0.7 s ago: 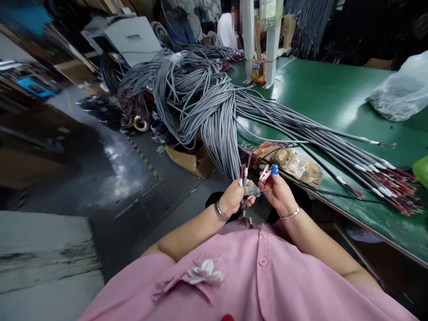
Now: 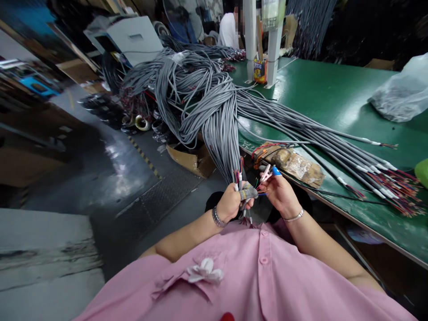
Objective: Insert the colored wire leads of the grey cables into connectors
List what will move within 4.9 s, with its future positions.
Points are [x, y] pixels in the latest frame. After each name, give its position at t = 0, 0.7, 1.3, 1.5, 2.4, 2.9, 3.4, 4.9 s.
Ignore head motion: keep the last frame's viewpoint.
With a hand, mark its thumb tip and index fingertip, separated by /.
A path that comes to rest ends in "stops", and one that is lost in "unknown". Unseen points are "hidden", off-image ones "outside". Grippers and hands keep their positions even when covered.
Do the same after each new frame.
grey cables with colored wire leads: [243, 188] [244, 186] [243, 187] [244, 187] [241, 188] [242, 187] [242, 190] [246, 199]
left hand: [256, 191]/[252, 198] [259, 188]/[254, 195] [257, 187]/[253, 193] [257, 187]/[254, 193] [254, 187]/[252, 193] [254, 184]/[254, 190] [256, 190]/[254, 195] [260, 202]/[257, 206]
right hand: [275, 169]/[266, 172] [275, 169]/[267, 172] [279, 170]/[268, 174] [277, 168]/[265, 172] [278, 169]/[268, 173] [274, 170]/[267, 172] [278, 173]/[263, 181] [257, 192]/[258, 196]

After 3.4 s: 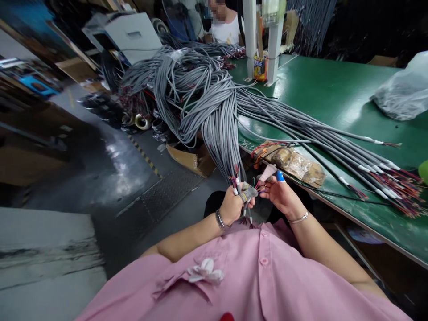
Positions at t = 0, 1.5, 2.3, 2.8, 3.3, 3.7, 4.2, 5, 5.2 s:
grey cables with colored wire leads: [242, 190] [246, 199] [241, 194] stops
left hand: [255, 190]/[254, 195] [260, 202]/[257, 206] [254, 191]/[252, 197] [254, 191]/[253, 197] [255, 194]/[254, 200] [255, 197]/[254, 203] [255, 195]/[253, 203] [254, 192]/[252, 199] [253, 191]/[251, 199]
right hand: [278, 173]/[264, 181] [257, 192]/[258, 196] [257, 186]/[258, 191] [258, 187]/[261, 190] [259, 186]/[260, 191] [258, 188]/[259, 192] [266, 181]/[260, 187] [261, 195]/[263, 197] [261, 197]/[263, 199]

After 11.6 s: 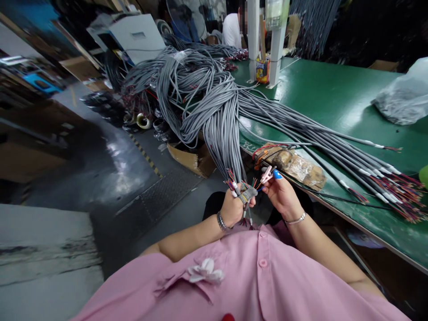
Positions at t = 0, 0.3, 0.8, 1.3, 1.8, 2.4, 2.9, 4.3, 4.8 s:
left hand: [254, 190]/[252, 195] [253, 190]/[252, 194] [258, 188]/[255, 192] [256, 193]/[253, 197] [259, 195]/[256, 205] [256, 191]/[252, 198] [258, 190]/[253, 196] [254, 184]/[252, 191] [254, 188]/[250, 195]
right hand: [276, 172]/[268, 173] [278, 171]/[268, 176] [278, 169]/[268, 173] [264, 190]/[262, 191] [261, 191]/[260, 193] [262, 191]/[262, 194] [276, 173]/[266, 180] [276, 171]/[270, 173] [278, 171]/[267, 175]

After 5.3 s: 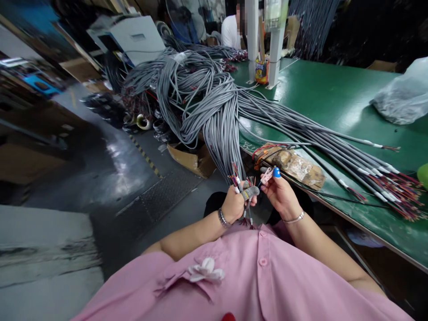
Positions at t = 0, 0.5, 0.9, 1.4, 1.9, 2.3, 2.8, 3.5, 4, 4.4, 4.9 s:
grey cables with colored wire leads: [243, 189] [240, 192] [238, 195] [243, 212] [224, 219] [198, 217] [226, 195] [238, 200] [242, 205] [243, 206] [234, 198]
left hand: [258, 188]/[252, 195] [256, 192]/[255, 194] [253, 205]/[255, 191] [254, 220]/[255, 196] [242, 225]/[245, 192] [214, 214]/[219, 198] [241, 193]/[249, 184] [252, 197]/[254, 200] [255, 207]/[252, 208] [258, 211]/[252, 211] [250, 196]/[247, 200]
right hand: [275, 170]/[266, 173] [280, 176]/[270, 180] [269, 193]/[266, 191] [245, 232]/[245, 219] [247, 225]/[243, 222] [265, 219]/[261, 211] [251, 215]/[252, 212] [260, 202]/[261, 201] [258, 204]/[261, 202] [254, 202]/[258, 201] [254, 195]/[255, 193]

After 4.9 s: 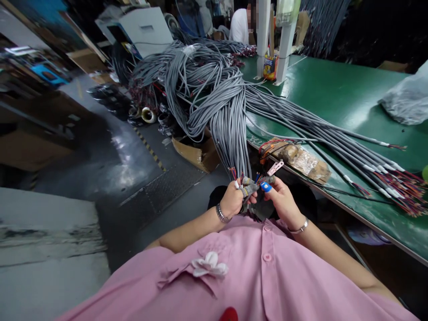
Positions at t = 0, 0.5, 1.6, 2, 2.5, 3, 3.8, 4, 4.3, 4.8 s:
grey cables with colored wire leads: [242, 187] [246, 190] [243, 188] [242, 188] [242, 188] [242, 189] [241, 186] [247, 183] [251, 179] [252, 179]
left hand: [257, 186]/[254, 190] [262, 192]/[257, 197] [260, 188]/[255, 194] [257, 186]/[255, 193] [256, 186]/[254, 192] [257, 187]/[255, 191] [255, 186]/[252, 191] [258, 185]/[257, 190] [265, 182]/[263, 187] [266, 183]/[263, 187]
right hand: [262, 185]/[263, 184] [260, 185]/[262, 188] [259, 184]/[262, 188] [261, 182]/[264, 188] [261, 185]/[263, 187] [262, 186]/[263, 188] [284, 177]/[273, 181] [284, 166]/[271, 172] [283, 162]/[275, 169] [289, 160]/[274, 167]

